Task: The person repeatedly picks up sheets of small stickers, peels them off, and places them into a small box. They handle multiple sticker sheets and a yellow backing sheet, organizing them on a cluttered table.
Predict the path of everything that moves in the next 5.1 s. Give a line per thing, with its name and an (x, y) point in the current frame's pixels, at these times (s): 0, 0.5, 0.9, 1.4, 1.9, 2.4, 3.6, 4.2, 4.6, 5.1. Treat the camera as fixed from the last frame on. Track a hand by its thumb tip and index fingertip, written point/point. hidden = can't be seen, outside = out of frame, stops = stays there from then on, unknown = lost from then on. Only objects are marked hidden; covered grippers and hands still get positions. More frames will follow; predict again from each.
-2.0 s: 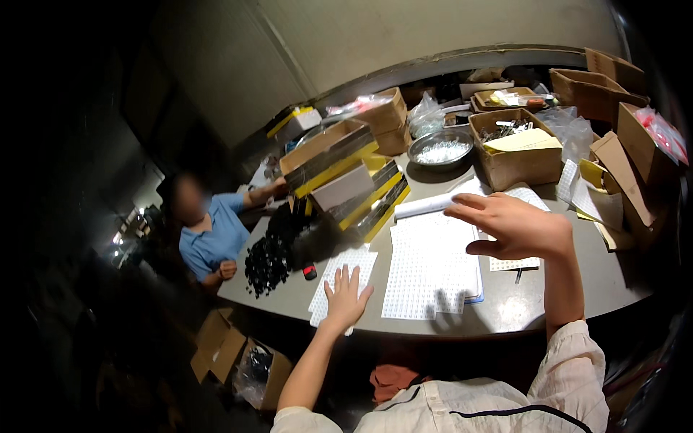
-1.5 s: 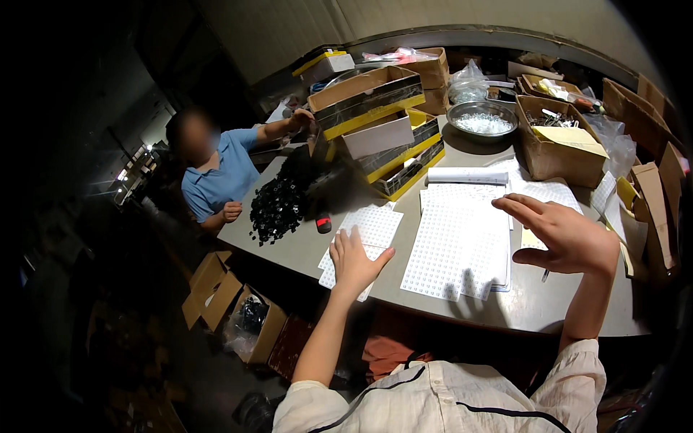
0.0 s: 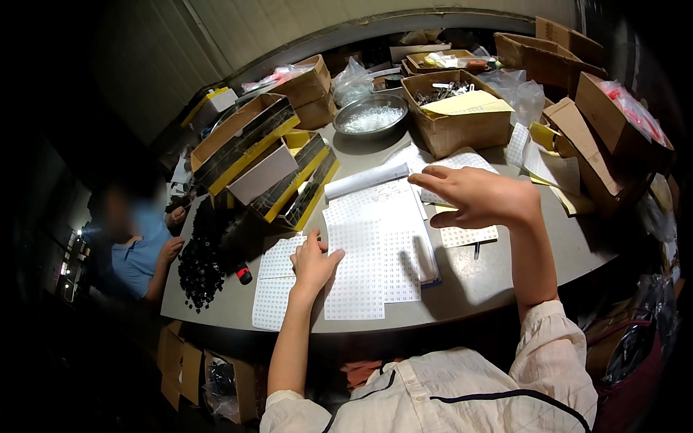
white sticker sheet: (354, 265) (317, 266) (324, 274) (339, 274) stops
white sticker sheet: (401, 258) (401, 258) (401, 258) (390, 248) (417, 235) (527, 164) (532, 193) stops
left hand: (341, 255)/(316, 233) (292, 252)/(273, 231) (345, 235)/(330, 211) (346, 195)/(337, 183) (359, 198)/(351, 182) (342, 223)/(335, 202) (362, 432)/(375, 419) (295, 277)/(301, 271) (296, 287)/(298, 277) (292, 287)/(291, 275)
right hand: (439, 224)/(416, 177) (402, 248)/(389, 199) (406, 236)/(402, 203) (408, 232)/(417, 193) (426, 206)/(422, 182) (547, 145)/(544, 128) (480, 178)/(476, 161) (507, 246)/(502, 239) (506, 247)/(499, 239) (504, 243)/(496, 233)

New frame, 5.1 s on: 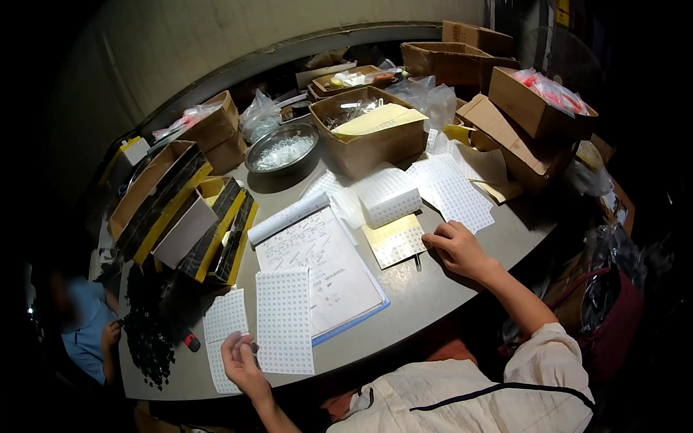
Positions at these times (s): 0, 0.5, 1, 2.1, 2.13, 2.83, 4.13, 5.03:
left hand: (242, 345)/(237, 334) (248, 345)/(248, 336) (250, 344)/(251, 336) (247, 345)/(247, 336) (247, 345)/(247, 336) (246, 345)/(243, 335) (242, 347)/(231, 334) (262, 329)/(246, 309)
right hand: (440, 248)/(429, 241) (439, 246)/(424, 236) (437, 247)/(428, 240) (434, 246)/(422, 231) (434, 246)/(422, 231) (435, 236)/(424, 211) (429, 228)/(420, 199) (433, 226)/(422, 197)

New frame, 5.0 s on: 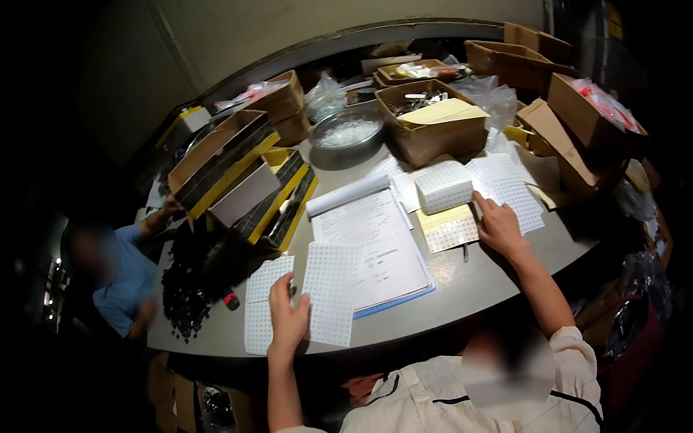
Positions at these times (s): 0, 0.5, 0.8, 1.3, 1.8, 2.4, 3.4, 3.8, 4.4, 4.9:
white sticker sheet: (329, 293) (326, 294) (327, 296) (376, 295) (392, 304) (398, 313) (401, 321) (401, 317) (365, 293) (341, 281)
left hand: (304, 298)/(291, 276) (305, 250)/(310, 239) (309, 250)/(307, 238) (351, 243)/(349, 229) (366, 258)/(358, 239) (376, 257)/(369, 243) (385, 264)/(374, 242) (382, 254)/(371, 241) (343, 238)/(333, 224) (313, 250)/(305, 230)
right hand: (483, 222)/(476, 192) (483, 223)/(478, 198) (483, 222)/(478, 197) (460, 220)/(448, 201) (381, 256)/(373, 236) (397, 270)/(386, 253) (381, 287)/(376, 278) (384, 274)/(380, 256) (397, 250)/(393, 231) (404, 222)/(400, 211)

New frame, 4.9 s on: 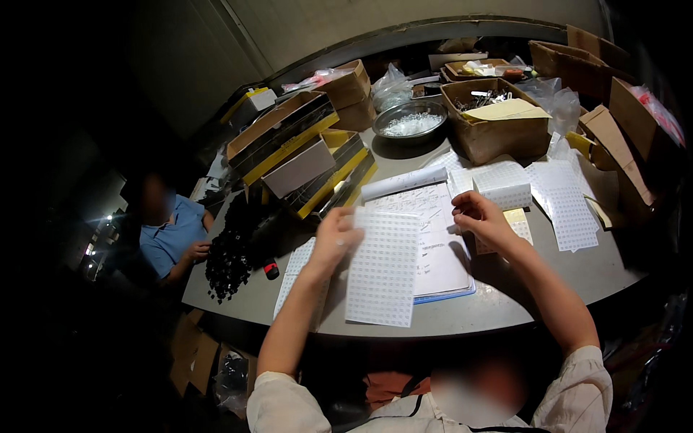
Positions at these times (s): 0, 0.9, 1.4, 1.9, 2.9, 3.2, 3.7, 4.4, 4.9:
white sticker sheet: (383, 267) (324, 283) (331, 277) (325, 286) (370, 246) stops
nearly empty yellow backing sheet: (506, 110) (506, 110) (506, 110) (506, 110) (506, 110) (504, 111) (501, 113) (478, 82) (446, 231)
left hand: (361, 232)/(357, 212) (309, 247)/(308, 230) (341, 259)/(329, 225) (317, 276)/(298, 247) (445, 226)/(432, 188) (454, 241)/(450, 211) (450, 241)/(446, 210) (435, 212)/(436, 204) (435, 222)/(447, 215)
right hand: (457, 217)/(454, 206) (475, 196)/(471, 186) (534, 191)/(542, 166) (514, 183)/(516, 149) (509, 164)/(517, 151) (532, 108)/(540, 115) (521, 98)/(539, 102) (541, 53)/(542, 35) (484, 186)/(480, 178)

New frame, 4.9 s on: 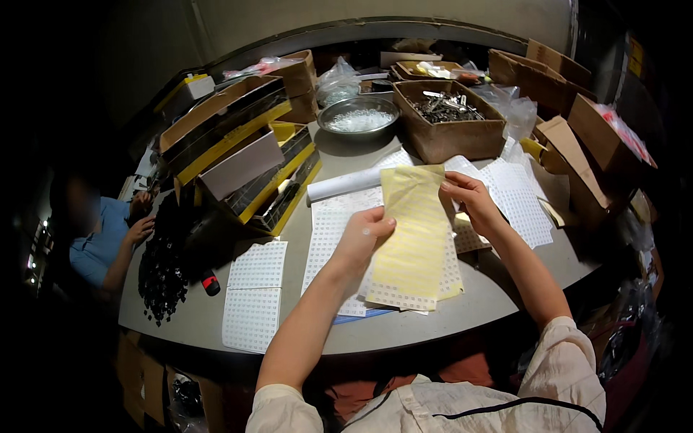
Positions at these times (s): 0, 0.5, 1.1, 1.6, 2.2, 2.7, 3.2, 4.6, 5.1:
nearly empty yellow backing sheet: (412, 235) (403, 215) (434, 198) (425, 211) (435, 218) (425, 214) (442, 185) (433, 206) (433, 208)
yellow sheet mostly filled with stickers: hidden (350, 172) (392, 147) (379, 164) hidden hidden (420, 128) (374, 173) (455, 241)
white numbered sticker sheet: hidden (431, 180) (385, 240) (380, 245) (411, 240) (397, 265) (408, 248) (389, 293) (389, 293)
left hand: (397, 225)/(409, 217) (377, 206)/(377, 193) (371, 211)/(373, 197) (369, 213)/(363, 194) (415, 227)/(414, 211) (404, 226)/(400, 209) (383, 231)/(377, 223) (378, 207)/(394, 207) (389, 214)/(393, 211)
right hand: (443, 187)/(437, 178) (430, 209)/(435, 179) (450, 187)/(457, 182) (440, 200)/(430, 198) (434, 206)/(415, 201) (435, 204)/(418, 199) (462, 179)/(451, 173) (446, 186)/(435, 170) (445, 185)/(439, 172)

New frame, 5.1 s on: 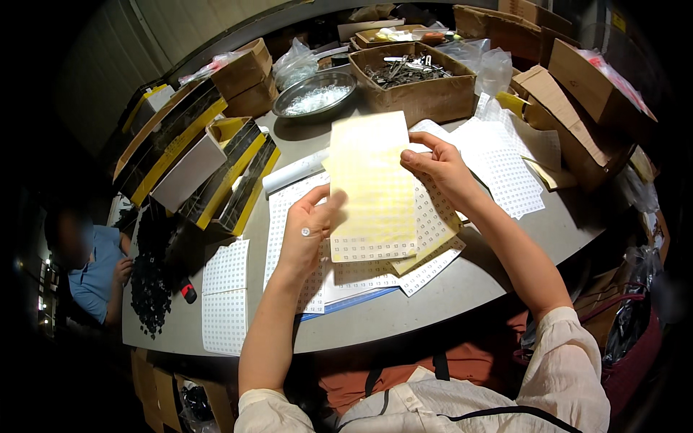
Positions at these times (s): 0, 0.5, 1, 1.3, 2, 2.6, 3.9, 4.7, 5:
nearly empty yellow backing sheet: (371, 187) (370, 205) (334, 268) stops
yellow sheet mostly filled with stickers: (426, 216) (433, 134) (383, 190) (367, 199) (372, 206) (370, 205) (357, 198) (349, 194) (344, 190)
left hand: (339, 197)/(348, 192) (341, 221)/(324, 193) (350, 197)/(359, 187) (348, 204)/(352, 187) (352, 211)/(358, 195) (349, 210)/(353, 194) (338, 200)/(345, 187) (330, 194)/(335, 184) (323, 191)/(328, 181)
right hand: (404, 155)/(399, 141) (466, 103)/(457, 97) (412, 149)/(400, 144) (404, 156)/(394, 165) (418, 172)/(421, 178) (416, 181)/(420, 184) (414, 199)/(407, 203) (413, 211)/(402, 208) (413, 213)/(407, 211)

